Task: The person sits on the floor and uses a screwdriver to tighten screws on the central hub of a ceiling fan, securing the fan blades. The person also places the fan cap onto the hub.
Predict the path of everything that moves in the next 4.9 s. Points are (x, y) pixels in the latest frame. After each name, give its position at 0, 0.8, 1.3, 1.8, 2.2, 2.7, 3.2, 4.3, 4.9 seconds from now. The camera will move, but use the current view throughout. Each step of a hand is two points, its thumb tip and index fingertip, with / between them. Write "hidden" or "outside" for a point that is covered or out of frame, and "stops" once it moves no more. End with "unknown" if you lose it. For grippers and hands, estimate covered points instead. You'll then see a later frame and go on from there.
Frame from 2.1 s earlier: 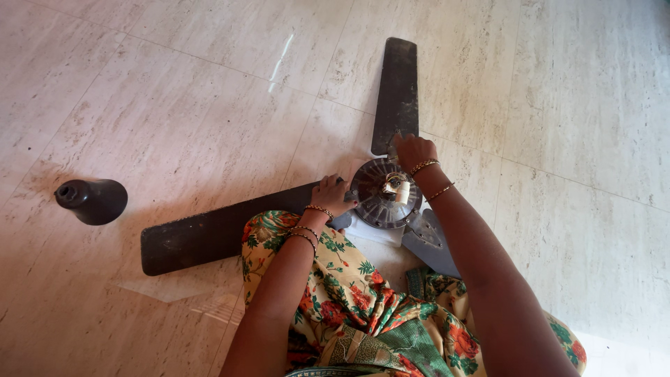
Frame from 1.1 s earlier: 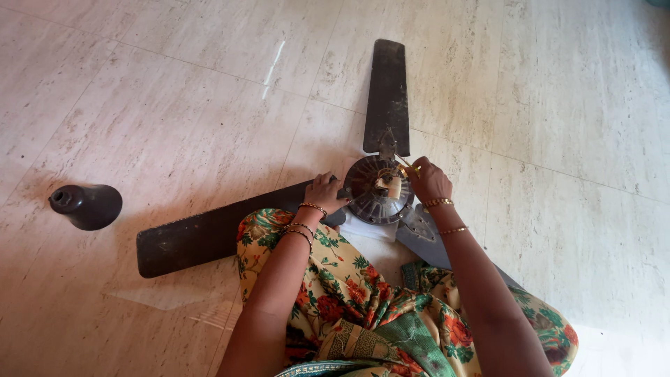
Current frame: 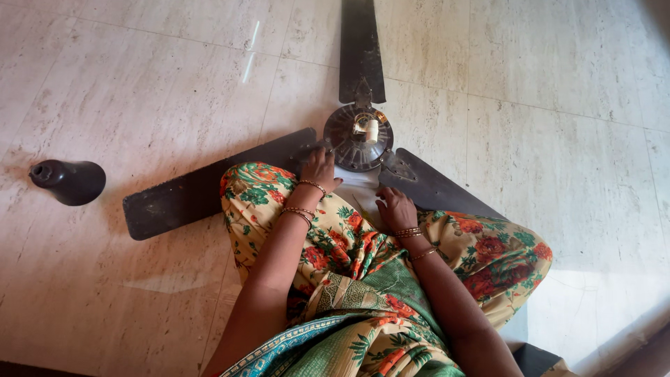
dark cone-shaped fan cap: (69, 181) (69, 181) (67, 163) (90, 179) (138, 123) (372, 120) (385, 133) (379, 134) (379, 134)
yellow-handled screwdriver: (379, 200) hidden hidden hidden hidden (376, 216) stops
left hand: (342, 183)/(331, 152) (224, 157)/(194, 133) (101, 174)/(52, 152) (94, 170)/(65, 175) (143, 123)/(111, 117) (373, 127)/(361, 102) (379, 149)/(377, 102) (347, 182)/(348, 150) (349, 184)/(347, 159)
right hand: (378, 202)/(379, 195) (381, 199)/(382, 195) (371, 209)/(373, 206) (371, 218)/(374, 209) (364, 215)/(361, 209) (366, 223)/(365, 218) (368, 221)/(368, 218) (373, 207)/(373, 200) (372, 210)/(372, 206)

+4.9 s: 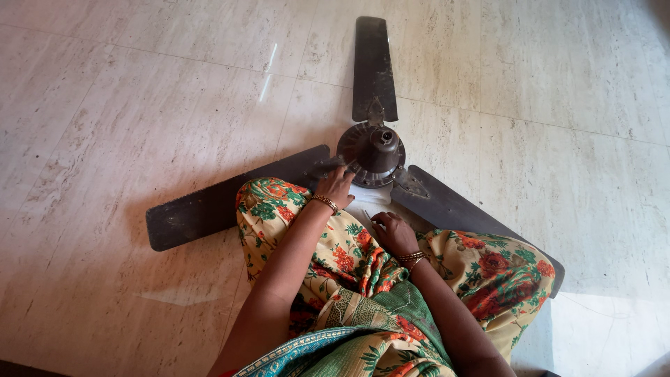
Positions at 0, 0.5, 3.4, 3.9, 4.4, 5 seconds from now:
left hand: (353, 199)/(351, 174) (353, 201)/(352, 175) (358, 204)/(355, 181) (359, 206)/(356, 181) (387, 253)/(380, 227) (410, 305)/(413, 270)
right hand: (375, 225)/(375, 221) (377, 205)/(382, 179) outside (410, 192)/(409, 172) (373, 242)/(380, 227) (375, 259)/(386, 234)

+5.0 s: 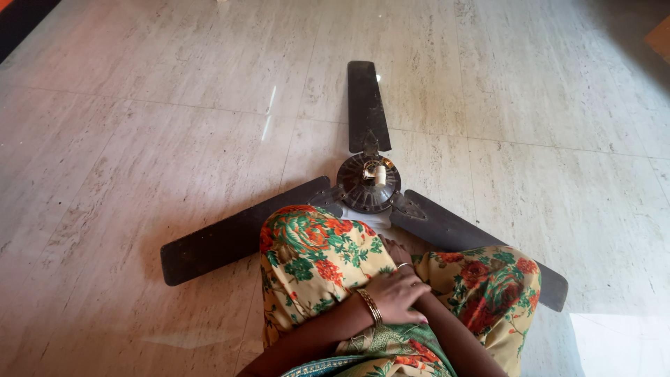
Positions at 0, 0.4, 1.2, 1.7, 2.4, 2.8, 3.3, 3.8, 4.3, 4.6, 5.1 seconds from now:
yellow-handled screwdriver: hidden hidden (380, 236) (389, 221) (412, 205) (412, 206) (413, 205) (413, 203) (408, 198) (408, 194) (403, 190)
left hand: (416, 317)/(417, 283) (387, 269)/(385, 240) (383, 264)/(377, 244) stops
right hand: (379, 275)/(388, 250) (385, 259)/(386, 242) (384, 242)/(387, 235) (393, 227)/(394, 217) (416, 212)/(414, 202) (417, 213)/(415, 203) (417, 211)/(418, 202) (419, 208)/(421, 202) (415, 201)/(413, 196) (415, 195)/(410, 191) (405, 191)/(412, 191)

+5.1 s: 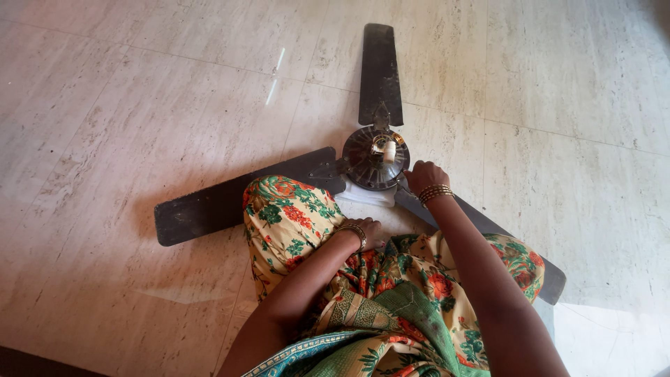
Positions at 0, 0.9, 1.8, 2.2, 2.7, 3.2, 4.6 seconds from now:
left hand: (381, 245)/(373, 229) (383, 244)/(376, 226) (343, 177)/(335, 163) (343, 178)/(335, 164) (342, 179)/(335, 164) (343, 179)/(335, 166) (348, 176)/(341, 163)
right hand: (410, 174)/(417, 174) (401, 170)/(403, 168) (403, 174)/(406, 173) (394, 178)/(403, 176) (400, 178)/(406, 174) (396, 172)/(398, 174) (401, 175)/(402, 177)

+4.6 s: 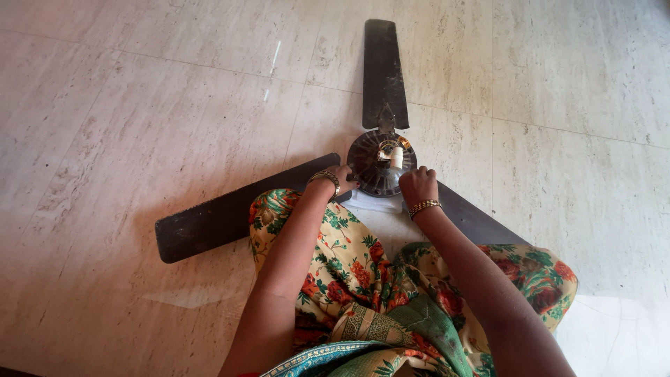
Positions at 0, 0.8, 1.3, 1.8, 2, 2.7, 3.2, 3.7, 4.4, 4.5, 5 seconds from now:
yellow-handled screwdriver: hidden (410, 181) (420, 173) (433, 163) (428, 166) (423, 172) (419, 174) (424, 171) (426, 171) (426, 171) (420, 173)
left hand: (357, 185)/(348, 172) (343, 186)/(334, 174) (340, 181)/(334, 170) (338, 180)/(333, 169) (338, 180)/(333, 169) (339, 183)/(334, 173) stops
right hand: (411, 183)/(413, 185) (407, 184)/(412, 172) (423, 170)/(423, 156) (436, 160)/(440, 149) (431, 161)/(433, 152) (423, 165)/(425, 157) (422, 169)/(416, 161) (423, 169)/(425, 158) (426, 168)/(432, 157) (425, 168)/(430, 157) (420, 174)/(414, 160)

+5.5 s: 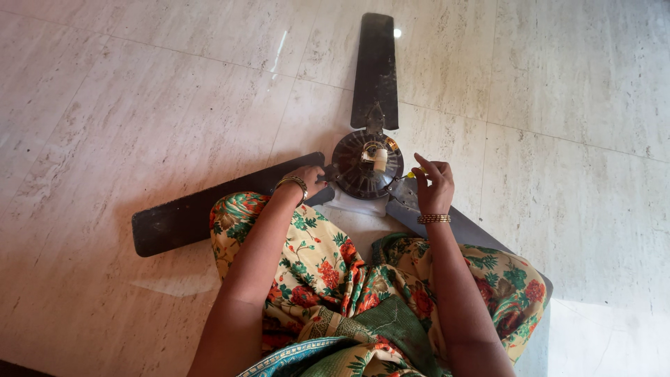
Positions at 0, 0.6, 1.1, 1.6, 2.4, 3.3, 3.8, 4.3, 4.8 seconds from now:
yellow-handled screwdriver: (411, 175) (411, 175) (415, 171) (412, 174) (411, 172) (412, 175) (413, 177) (415, 182) (359, 184)
right hand: (416, 169)/(417, 155) (415, 169)/(413, 157) (423, 169)/(426, 158) (418, 170)/(417, 156) (412, 173)/(419, 157) (415, 173)/(417, 157) (425, 178)/(424, 161) (426, 190)/(427, 174) (367, 187)/(367, 180)

